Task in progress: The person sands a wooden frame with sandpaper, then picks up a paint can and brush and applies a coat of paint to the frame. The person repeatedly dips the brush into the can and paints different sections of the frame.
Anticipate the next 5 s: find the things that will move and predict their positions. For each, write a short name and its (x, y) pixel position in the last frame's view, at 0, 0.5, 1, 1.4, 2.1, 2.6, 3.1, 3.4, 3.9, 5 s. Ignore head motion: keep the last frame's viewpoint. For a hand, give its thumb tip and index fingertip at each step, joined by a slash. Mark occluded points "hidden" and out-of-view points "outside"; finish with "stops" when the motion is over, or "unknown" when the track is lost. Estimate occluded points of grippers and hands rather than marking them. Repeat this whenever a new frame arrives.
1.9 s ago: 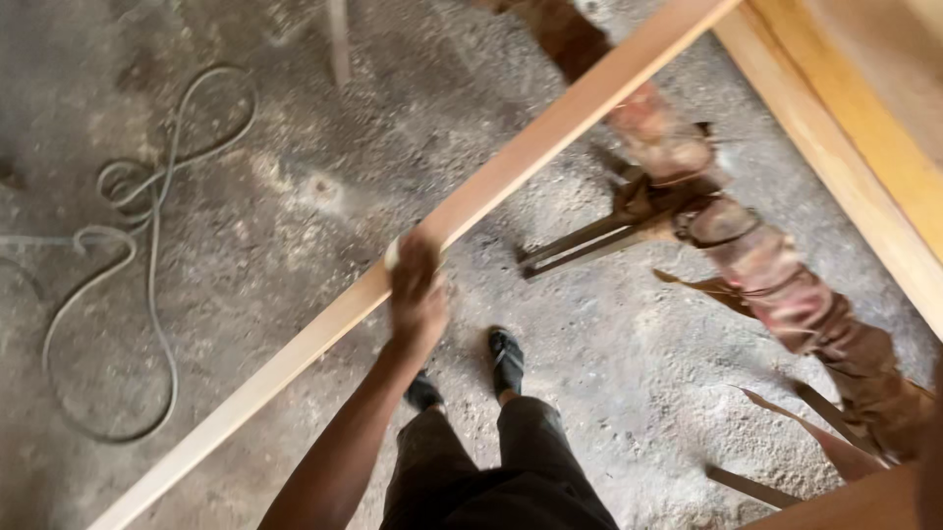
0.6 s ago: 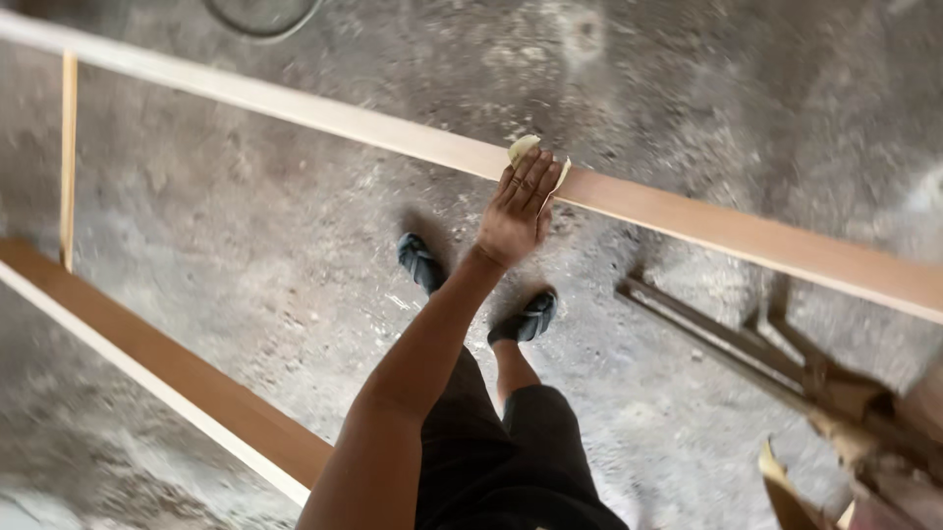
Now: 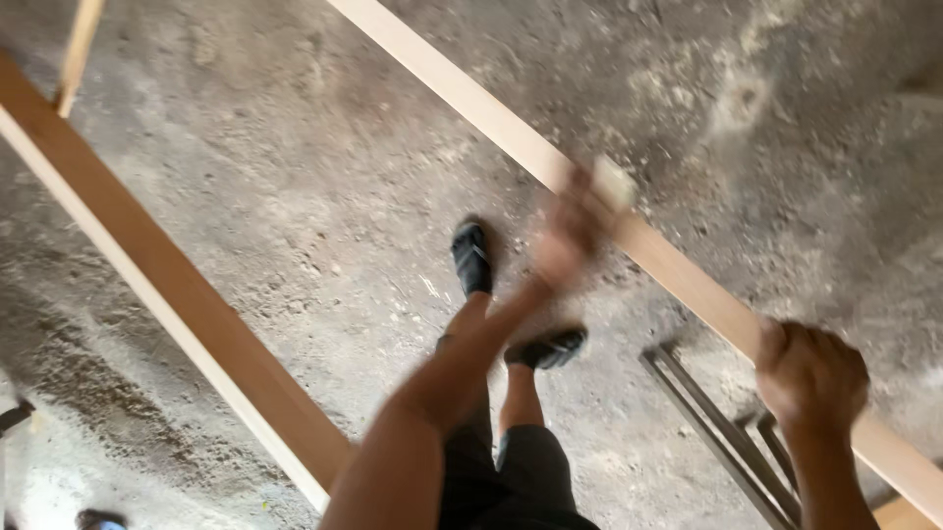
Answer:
piece of sandpaper: (611, 185) outside (428, 74) (505, 78) outside (505, 121) (575, 183) (375, 2) outside outside
left hand: (591, 197)/(599, 171) (381, 34)/outside (429, 97)/(435, 67) (487, 80)/(487, 66) outside (486, 115)/(501, 121) (400, 193)/(399, 175) (350, 178)/(348, 169) (254, 191)/(253, 181) outside
right hand: (779, 320)/(783, 359) (786, 327)/(788, 342) (741, 258)/(746, 277) (622, 176)/(628, 193) (584, 180)/(595, 198) (504, 156)/(517, 146) (553, 196)/(568, 171) (377, 33)/(374, 8) (360, 18)/outside outside

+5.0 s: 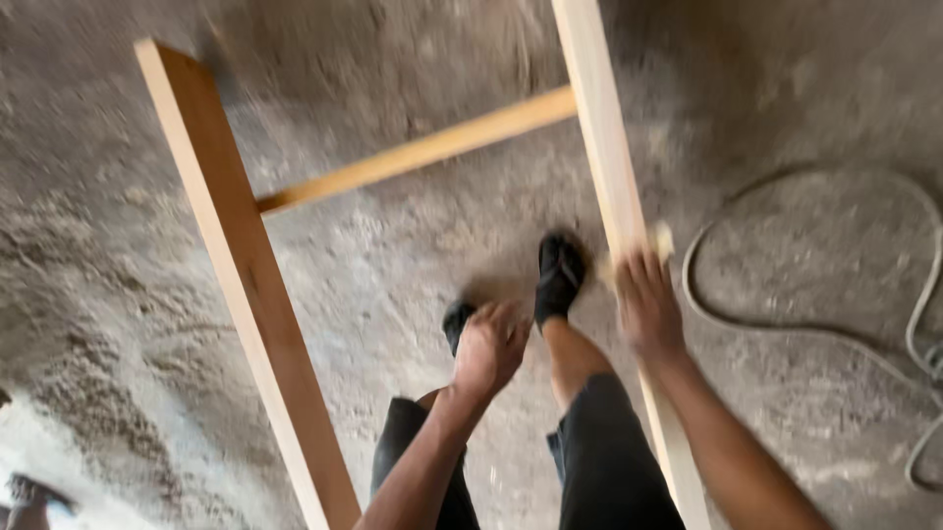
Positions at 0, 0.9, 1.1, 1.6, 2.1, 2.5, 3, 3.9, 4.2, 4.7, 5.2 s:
piece of sandpaper: (637, 253) (617, 62) (620, 30) (644, 192) (651, 241) (658, 280) (113, 1) hidden hidden hidden hidden
left hand: (527, 311)/(519, 294) (496, 200)/(486, 174) (514, 204)/(504, 178) (516, 196)/(504, 181) (499, 211)/(489, 197) (438, 249)/(433, 227) outside unknown
right hand: (619, 279)/(621, 249) (587, 47)/(594, 14) (596, 11)/(602, 12) (624, 164)/(625, 141) unknown

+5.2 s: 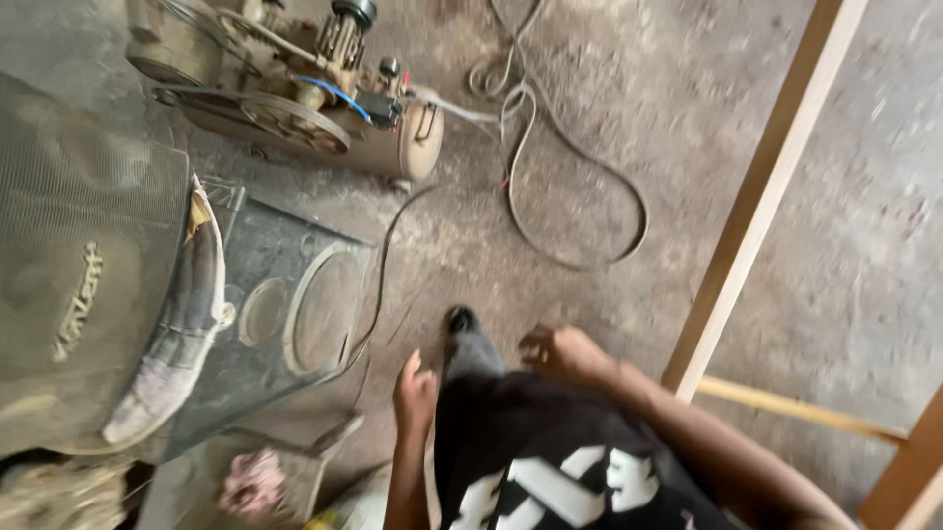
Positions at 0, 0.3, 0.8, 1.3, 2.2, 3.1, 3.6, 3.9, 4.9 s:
grey air hose: (523, 110) (523, 110) (523, 110) (544, 64) (612, 81) (618, 130) (659, 138) (668, 122) (701, 153)
left hand: (429, 371)/(415, 350) (425, 257)/(420, 246) (473, 155)/(466, 158) (498, 91)/(509, 106) (512, 121)/(505, 112) (417, 106)/(418, 89) (683, 197)/(698, 187) (779, 222)/(792, 213) (780, 227)/(775, 218)
right hand: (523, 356)/(519, 344) (529, 204)/(529, 199) (526, 102)/(519, 84) (518, 82)/(517, 86) (540, 81)/(535, 85) (674, 268)/(650, 275) (779, 234)/(769, 246) (747, 409)/(739, 418) (810, 383)/(803, 378)

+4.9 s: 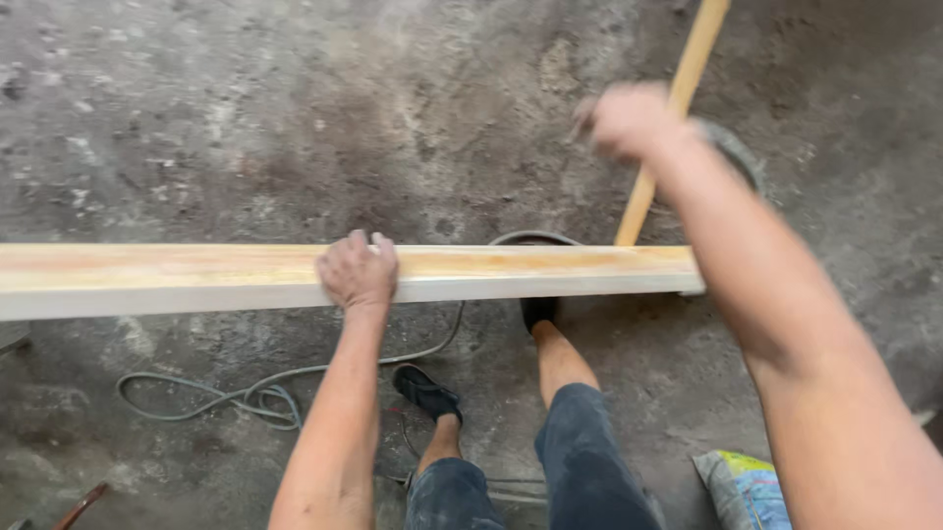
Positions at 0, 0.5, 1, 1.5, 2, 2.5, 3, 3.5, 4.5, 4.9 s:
grey air hose: (295, 375) (214, 404) (127, 448) outside outside outside outside outside outside outside
left hand: (374, 228)/(360, 238) (390, 244)/(379, 247) outside outside outside outside outside outside outside outside
right hand: (648, 120)/(637, 115) (539, 308)/(550, 298) (138, 265)/(167, 255) outside outside outside unknown

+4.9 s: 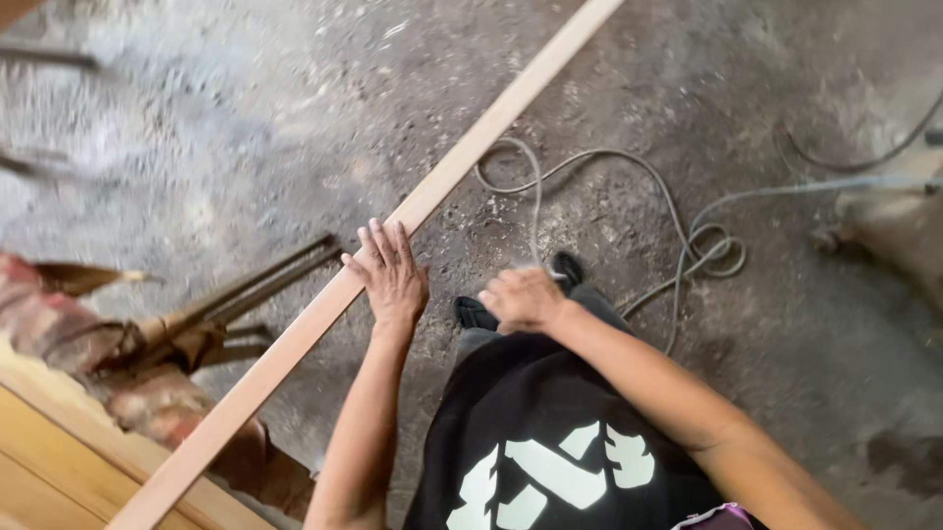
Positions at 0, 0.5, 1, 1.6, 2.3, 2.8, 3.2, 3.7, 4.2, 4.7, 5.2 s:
grey air hose: (648, 177) (772, 250) (833, 278) (879, 281) (807, 279) (811, 217) stops
left hand: (425, 262)/(390, 225) (589, 228)/(572, 218) (829, 220)/(818, 210) (915, 218)/(898, 203) (818, 202)/(805, 197) (780, 137)/(769, 136) outside/(921, 3) outside outside outside outside
right hand: (493, 289)/(510, 293) (841, 299)/(827, 316) outside/(908, 462) (918, 362)/(888, 376) (834, 306)/(830, 305) (870, 224)/(864, 223) outside outside outside outside outside

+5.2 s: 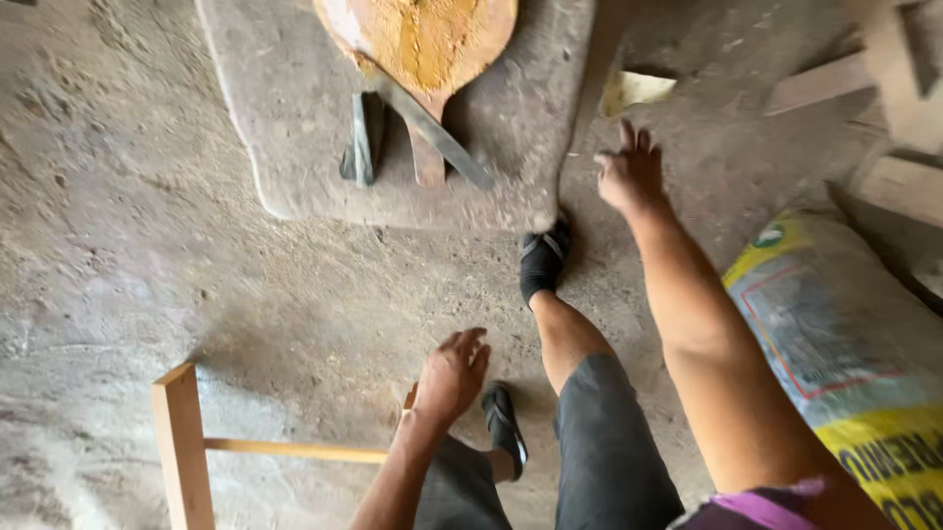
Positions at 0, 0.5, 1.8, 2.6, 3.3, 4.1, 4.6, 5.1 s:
piece of sandpaper: (637, 91) (696, 75) outside hidden hidden hidden hidden hidden
left hand: (484, 354)/(483, 336) (207, 251)/(207, 237) outside outside outside outside outside outside
right hand: (603, 181)/(600, 160) (667, 140)/(679, 104) outside outside outside outside outside outside

